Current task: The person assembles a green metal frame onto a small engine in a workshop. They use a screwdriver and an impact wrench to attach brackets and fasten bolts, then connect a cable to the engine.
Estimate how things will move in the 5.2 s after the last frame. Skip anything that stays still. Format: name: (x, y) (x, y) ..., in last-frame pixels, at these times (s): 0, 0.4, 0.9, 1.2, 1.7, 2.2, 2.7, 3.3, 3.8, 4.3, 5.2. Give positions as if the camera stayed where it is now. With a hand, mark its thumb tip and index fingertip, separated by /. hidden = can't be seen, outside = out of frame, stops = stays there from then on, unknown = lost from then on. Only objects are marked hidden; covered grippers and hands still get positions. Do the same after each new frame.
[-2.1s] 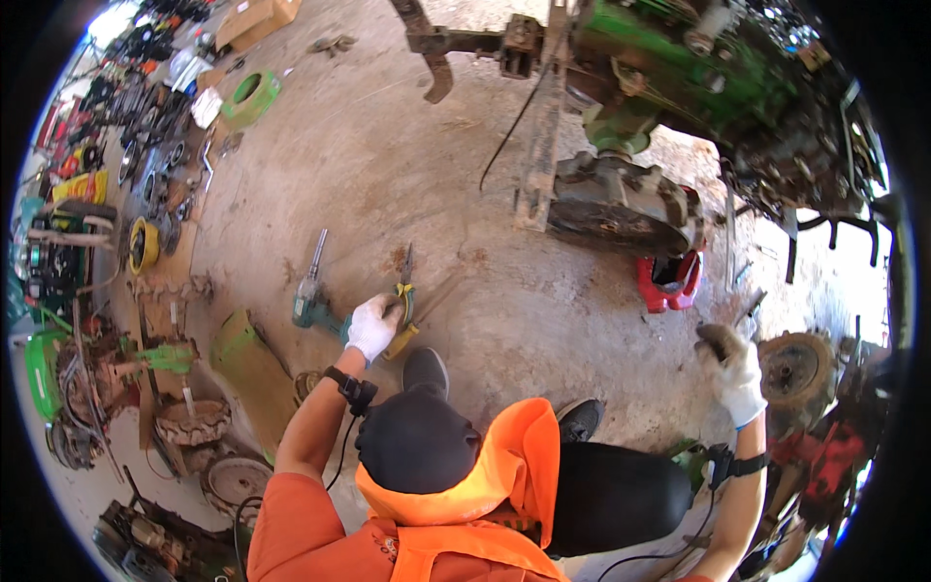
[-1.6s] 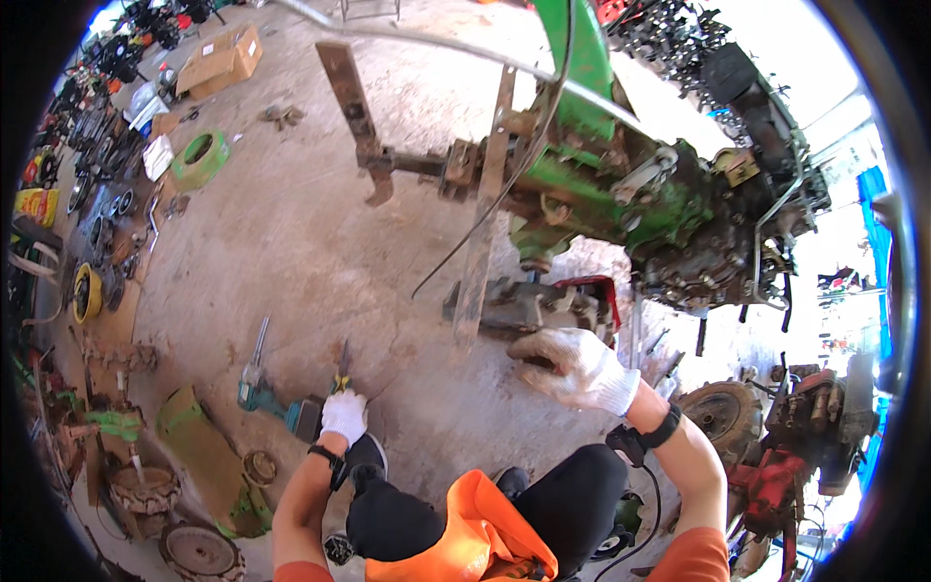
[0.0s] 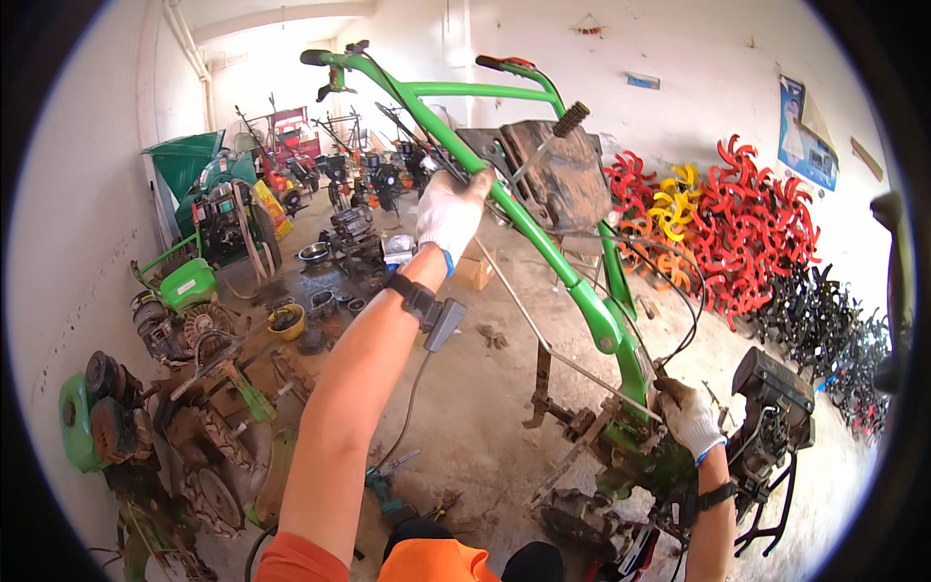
thin black control cable: (473, 185) (396, 186) (377, 253) (386, 274) (400, 306) (413, 333) (464, 272) (384, 117) stops
left hand: (480, 180)/(460, 189) (379, 189)/(393, 191) (320, 240)/(342, 244) (306, 255)/(314, 259) (181, 294)/(189, 313) (415, 402)/(425, 401) (393, 350)/(396, 345) (309, 212)/(321, 218) (309, 367)/(320, 380) (281, 417)/(295, 429) (298, 541)/(309, 550)
right hand: (666, 398)/(661, 387) (641, 407)/(645, 392) (614, 432)/(614, 430) (607, 447)/(603, 445) (572, 417)/(567, 415) (438, 307)/(442, 276) (402, 136)/(414, 125) (355, 90)/(381, 98) (351, 97)/(365, 101) (338, 91)/(363, 85) (439, 107)/(449, 77)

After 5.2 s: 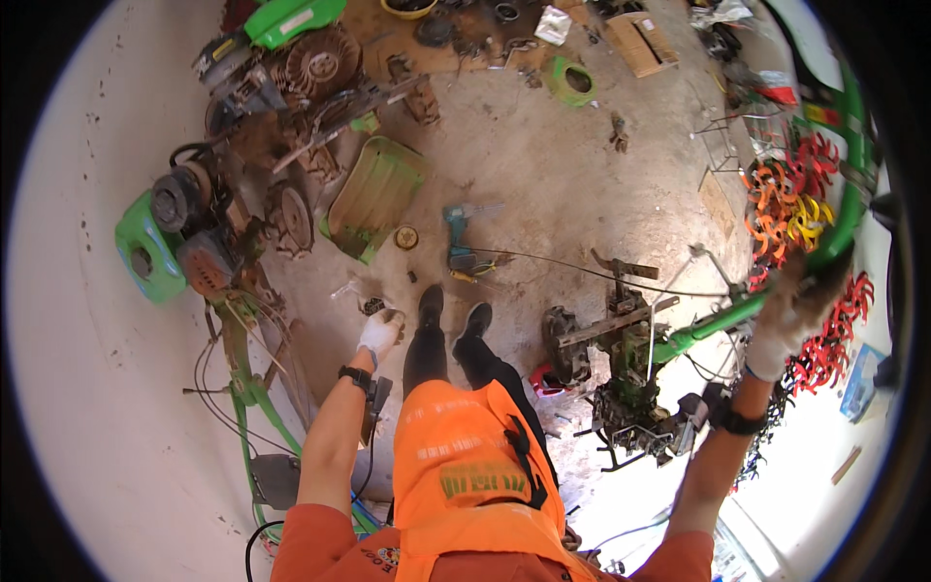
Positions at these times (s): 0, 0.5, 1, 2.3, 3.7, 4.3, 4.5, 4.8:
yellow-handled screwdriver: (464, 276) (464, 276) (449, 302) (600, 354) (597, 357) (575, 342) (566, 323) (586, 337)
left hand: (401, 313)/(404, 315) (458, 297)/(459, 293) (441, 313)/(439, 306) (577, 360)/(574, 337) (581, 360)/(569, 345) (546, 345)/(548, 312) (539, 326)/(540, 301) (557, 341)/(556, 319)

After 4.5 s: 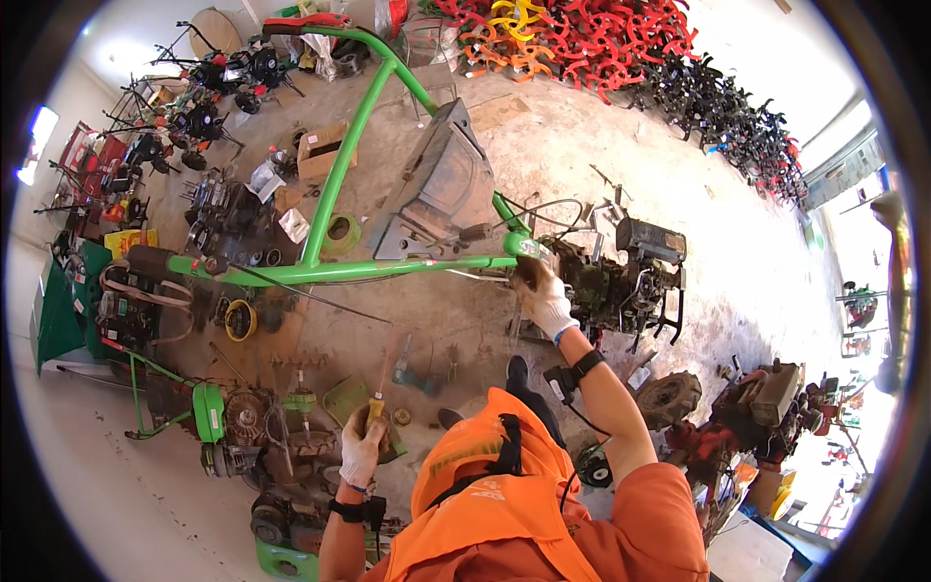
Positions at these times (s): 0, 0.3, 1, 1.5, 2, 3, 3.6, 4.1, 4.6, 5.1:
yellow-handled screwdriver: (375, 410) (382, 406) (445, 375) (483, 375) (493, 368) (441, 411) hidden hidden hidden (460, 401)
black cable with metal lever: (579, 212) (579, 212) (579, 212) (577, 238) (574, 234) (574, 225) (571, 214) (568, 212) (568, 209) hidden
left hand: (381, 421)/(379, 407) (388, 418)/(386, 406) (452, 384)/(442, 373) (487, 383)/(479, 377) (499, 374)/(494, 366) (449, 408)/(444, 409) (442, 399)/(434, 400) (451, 392)/(441, 389) (451, 398)/(445, 397) (464, 424)/(460, 426)
right hand: (514, 278)/(522, 258) (502, 251)/(506, 221) (568, 262)/(581, 250) (563, 252)/(556, 252) (561, 241)/(556, 239) (567, 241)/(554, 226) (554, 216)/(549, 218) (553, 215)/(551, 217) (553, 214)/(549, 217) (581, 209)/(567, 198)

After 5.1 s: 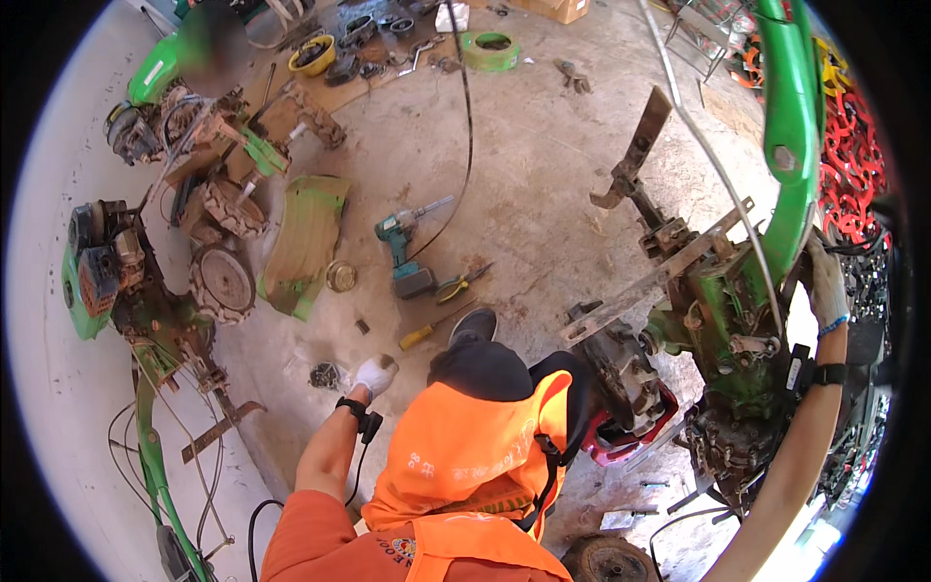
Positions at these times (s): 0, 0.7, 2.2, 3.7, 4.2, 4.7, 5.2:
teal cordless impact wrench: (397, 240) (397, 240) (414, 234) hidden hidden hidden (415, 246)
deep steel socket: hidden hidden hidden (641, 509) (650, 508) (647, 527) (647, 493)
left hand: (398, 365)/(393, 361) (410, 326)/(402, 324) (410, 275)/(406, 249) (495, 299)/(495, 291) (498, 308)/(496, 299) (469, 285)/(467, 276) (417, 270)/(408, 259)
right hand: (807, 263)/(803, 231) (832, 271)/(826, 267) (808, 289)/(807, 282) (630, 509)/(626, 513) (640, 508)/(640, 503) (635, 523)/(641, 520) (632, 506)/(630, 479)

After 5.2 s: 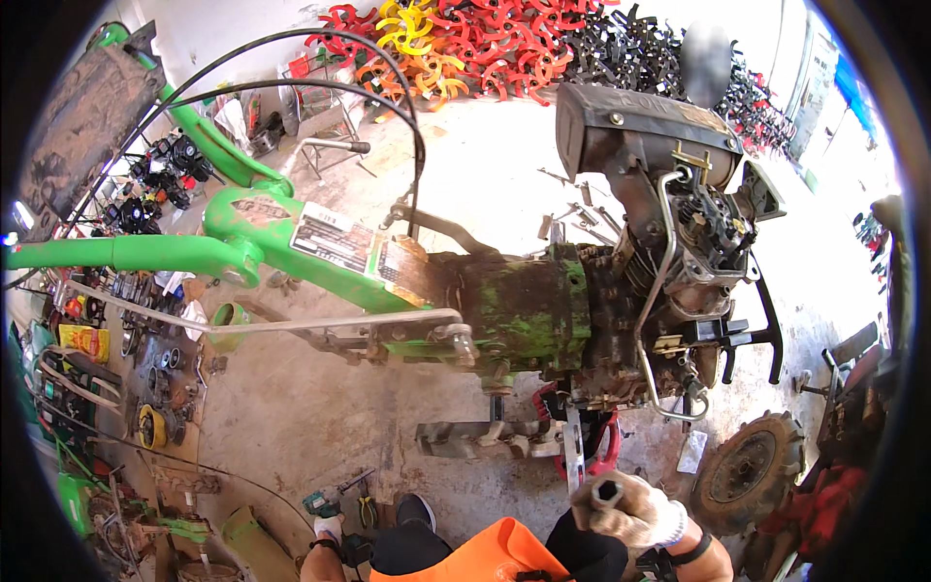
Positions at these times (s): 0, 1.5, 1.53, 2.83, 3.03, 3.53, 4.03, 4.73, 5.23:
teal cordless impact wrench: (323, 505) hidden hidden hidden hidden hidden hidden hidden (326, 550)
deep steel socket: (607, 493) (455, 204) (457, 204) (449, 208) (443, 209) (467, 189) (504, 186) (386, 415) (397, 498)
black cable with metal lever: (407, 196) (435, 190) (435, 190) (430, 197) (430, 197) (462, 166) (480, 160) (468, 167) (468, 167)
left hand: (344, 516)/(334, 514) (339, 339)/(303, 296) (343, 334)/(304, 288) (427, 309)/(418, 299) (426, 294)/(416, 286) (427, 292)/(419, 288) (394, 326)/(373, 304) (384, 462)/(371, 437) (302, 483)/(310, 474)
right hand: (598, 523)/(581, 501) (438, 227)/(445, 227) (439, 226)/(445, 224) (435, 238)/(448, 236) (437, 242)/(449, 233) (461, 210)/(457, 203) (485, 195)/(495, 198) (351, 441)/(356, 406) (407, 517)/(395, 497)

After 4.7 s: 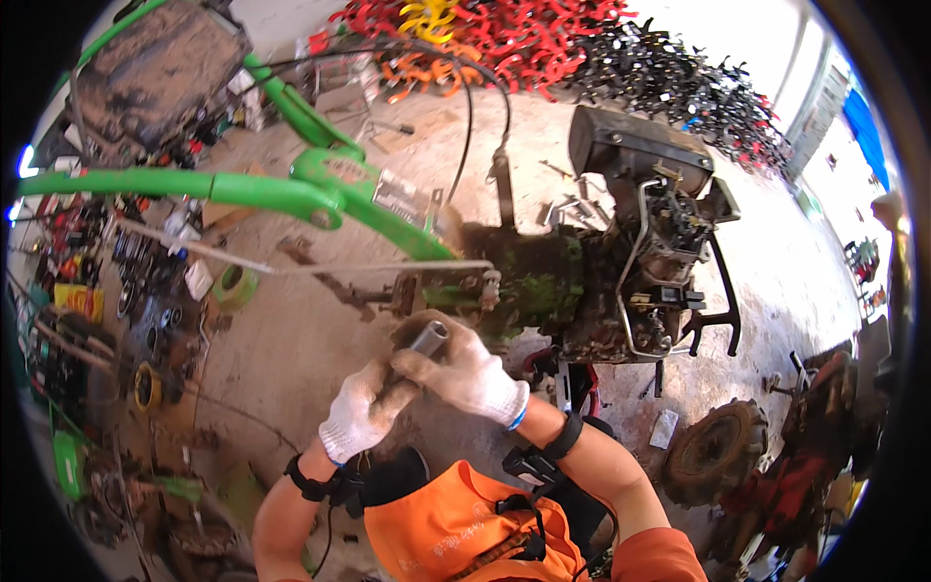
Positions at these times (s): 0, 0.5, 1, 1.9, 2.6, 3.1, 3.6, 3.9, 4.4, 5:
teal cordless impact wrench: hidden (344, 484) (344, 484) (304, 451) (286, 430) (264, 414) (313, 420) (334, 449) (367, 452) (410, 462)
deep steel socket: (426, 342) (413, 431) (464, 453) (462, 446) (459, 453) (462, 415) (476, 375) (488, 363) (490, 415) (501, 399)
left hand: (412, 390)/(401, 369) (327, 418)/(332, 412) (376, 481)/(357, 475) (368, 492)/(363, 486) (370, 483)/(370, 476) (343, 455)/(347, 450) (381, 457)/(387, 448) (371, 432)/(397, 438) (358, 449)/(376, 458) (437, 464)/(439, 459)
right hand: (397, 362)/(399, 337) (422, 448)/(411, 431) (461, 461)/(472, 461) (447, 453)/(456, 449) (443, 464)/(454, 467) (437, 433)/(432, 423) (442, 380)/(441, 381) (458, 366)/(446, 363) (461, 420)/(449, 410) (551, 374)/(503, 384)

